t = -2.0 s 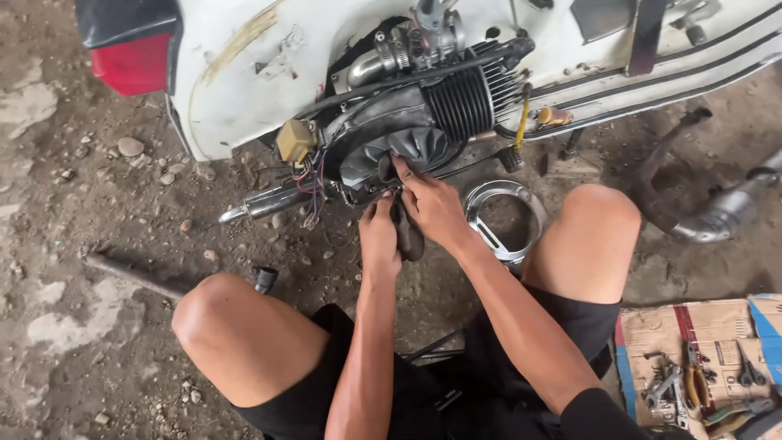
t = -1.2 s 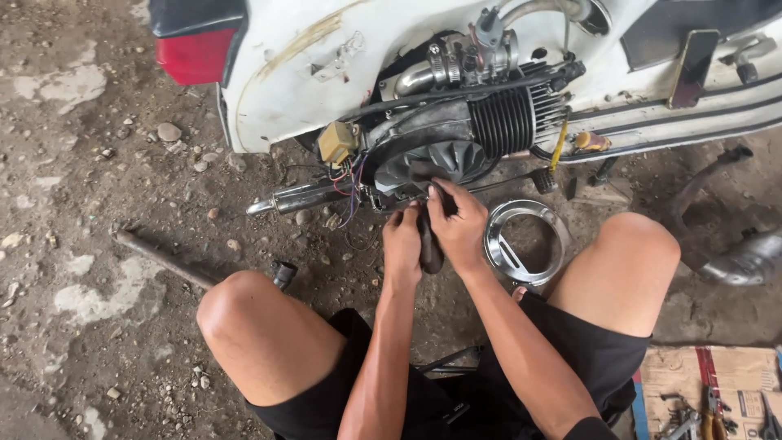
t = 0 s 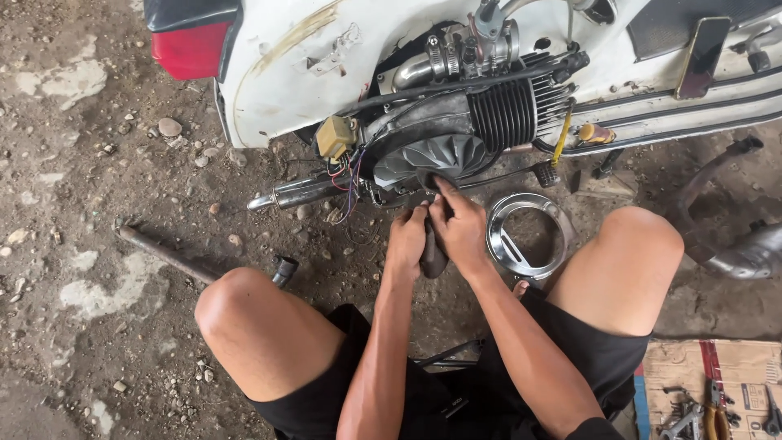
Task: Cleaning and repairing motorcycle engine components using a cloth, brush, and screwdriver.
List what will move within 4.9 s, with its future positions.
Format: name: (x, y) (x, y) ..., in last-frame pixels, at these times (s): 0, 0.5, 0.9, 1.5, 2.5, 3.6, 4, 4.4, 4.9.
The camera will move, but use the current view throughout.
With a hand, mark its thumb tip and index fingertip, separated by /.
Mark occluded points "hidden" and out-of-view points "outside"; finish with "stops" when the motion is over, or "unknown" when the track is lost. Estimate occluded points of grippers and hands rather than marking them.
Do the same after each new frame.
dark gray cleaning cloth: (431, 244) (433, 237) (425, 244) (400, 215) (416, 219) (434, 238) (435, 240) stops
left hand: (425, 200)/(433, 211) (421, 194)/(431, 201) (407, 198)/(414, 195) (378, 197)/(381, 190) (392, 203)/(381, 179) (413, 205)/(415, 205) stops
right hand: (437, 199)/(433, 177) (436, 182)/(428, 163) (421, 191)/(418, 172) (424, 199)/(421, 170) (449, 196)/(444, 165) (623, 234)/(610, 225) (605, 244)/(601, 231) (573, 276)/(579, 249) (577, 276)/(577, 239)

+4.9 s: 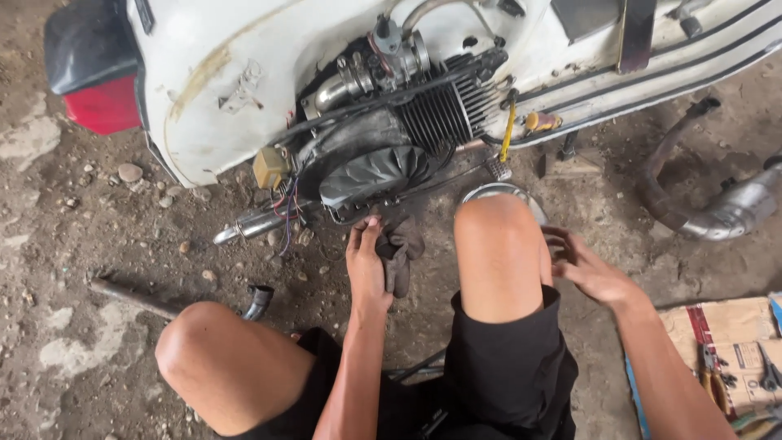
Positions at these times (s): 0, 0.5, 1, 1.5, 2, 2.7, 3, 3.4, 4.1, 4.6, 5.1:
dark gray cleaning cloth: (400, 251) (400, 247) (394, 245) (386, 243) (382, 231) (404, 226) (392, 235) (391, 232) (381, 232) (381, 241) (386, 236)
left hand: (370, 224)/(378, 221) (371, 219)/(377, 216) (362, 214)/(366, 207) (357, 219)/(367, 214) (344, 216)/(358, 214) (395, 226)/(396, 226) (379, 222)/(388, 225) (375, 221)/(385, 221) (371, 220)/(382, 230) (367, 224)/(378, 230) (373, 224)/(384, 232)
right hand: (539, 266)/(542, 227) (530, 271)/(529, 235) (536, 286)/(539, 240) (493, 183)/(491, 158) (418, 205)/(415, 202) (417, 189)/(419, 186) (396, 206)/(397, 197) (391, 199)/(391, 184) (381, 208)/(376, 187) (374, 215)/(364, 196) (393, 207)/(384, 185)

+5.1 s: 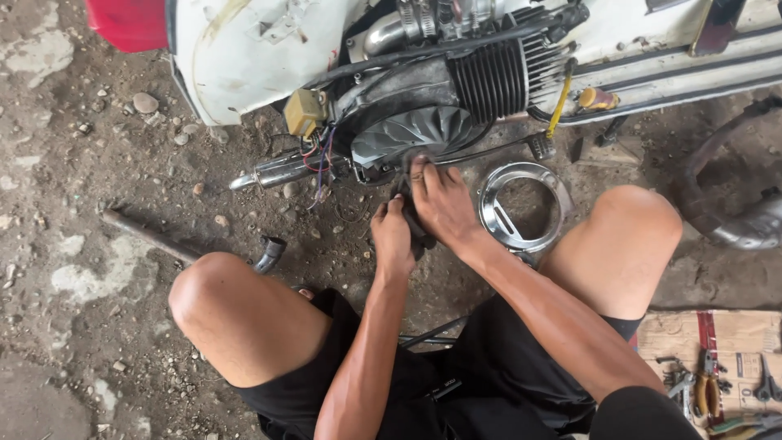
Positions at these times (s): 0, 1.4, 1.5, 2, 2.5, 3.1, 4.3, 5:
dark gray cleaning cloth: (412, 210) (429, 213) (439, 204) (440, 208) (443, 208) (432, 212) (416, 202) (393, 185)
left hand: (399, 195)/(409, 206) (411, 189)/(416, 191) (422, 188)/(419, 194) (427, 195)/(422, 197) (434, 200)/(431, 201) (420, 197)/(418, 197) (382, 185)/(382, 184) (353, 176)/(363, 168)
right hand: (423, 178)/(417, 153) (422, 170)/(414, 159) (446, 166)/(436, 155) (445, 171)/(437, 159) (443, 177)/(434, 162) (422, 190)/(419, 156) (443, 171)/(439, 163) (426, 164)/(413, 140)

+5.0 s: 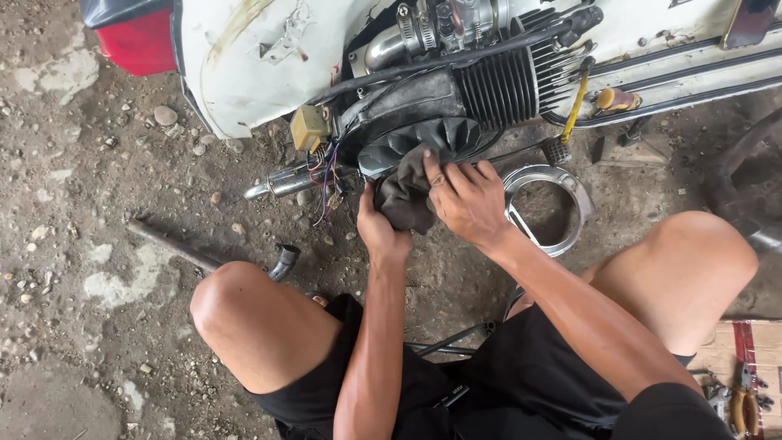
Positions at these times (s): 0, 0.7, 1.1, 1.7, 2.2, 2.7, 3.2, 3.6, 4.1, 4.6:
dark gray cleaning cloth: (406, 193) (443, 190) (432, 201) (418, 200) (417, 198) (419, 198) (419, 204) (415, 204) (406, 204) (408, 203)
left hand: (366, 183)/(377, 174) (394, 183)/(380, 158) (391, 187)/(382, 168) (387, 191)/(388, 179) (391, 193)/(392, 180) (388, 190)/(391, 179) (390, 197)/(390, 185) (392, 194)/(385, 181) (383, 194)/(376, 183) (385, 197)/(381, 184)
right hand: (438, 174)/(424, 150) (485, 173)/(487, 165) (468, 179)/(462, 147) (434, 172)/(438, 139) (431, 162)/(429, 130) (435, 169)/(437, 138) (432, 168)/(431, 137) (432, 167)/(426, 133) (412, 172)/(415, 143) (412, 170)/(417, 139)

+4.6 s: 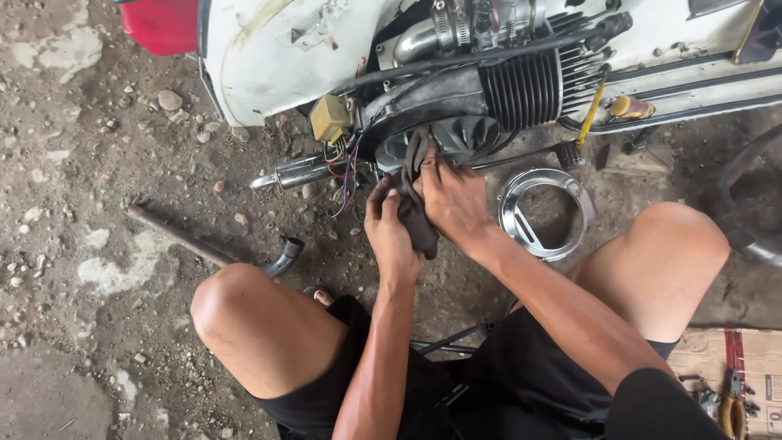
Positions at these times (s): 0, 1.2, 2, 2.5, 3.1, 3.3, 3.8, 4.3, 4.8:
dark gray cleaning cloth: (413, 202) (427, 201) (450, 219) (434, 213) (420, 199) stops
yellow-handled brush: (591, 106) (591, 106) (591, 106) (582, 94) (505, 154) (460, 153) (445, 144) (460, 151) (451, 142)
left hand: (390, 195)/(385, 181) (407, 195)/(385, 169) (434, 195)/(436, 191) (410, 188)/(422, 189) (396, 177)/(400, 171) (399, 174)/(395, 160) (412, 179)/(408, 166) (400, 181)/(400, 171) (399, 180)/(401, 172)
right hand: (420, 168)/(426, 137) (443, 177)/(444, 149) (515, 161)/(499, 149) (572, 108)/(592, 101) (515, 183)/(503, 148) (489, 181)/(462, 157) (472, 168)/(456, 160) (484, 173)/(474, 172) (478, 163)/(463, 165)

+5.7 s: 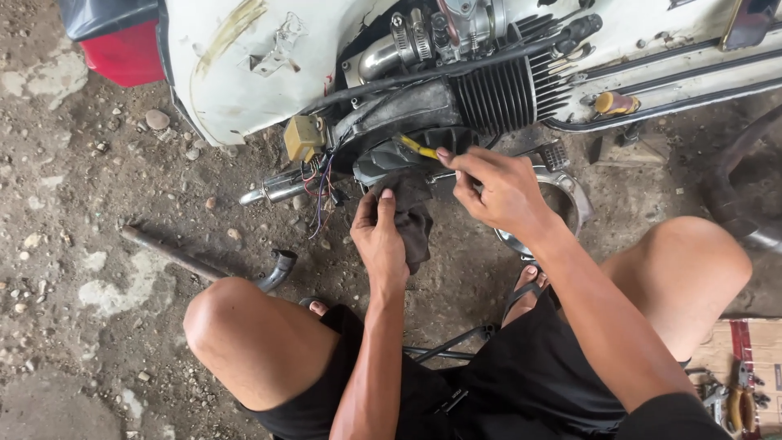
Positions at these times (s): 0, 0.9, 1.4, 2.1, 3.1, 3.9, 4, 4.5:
yellow-handled brush: (429, 152) (436, 160) (439, 160) (442, 162) (452, 166) (440, 161) (437, 151) (457, 163)
right hand: (463, 167)/(450, 170) (467, 176)/(456, 180) (469, 176)/(459, 177) (473, 180)/(465, 180) (485, 181)/(472, 178) (473, 178)/(463, 177) (465, 166)/(454, 167) (487, 176)/(474, 171)

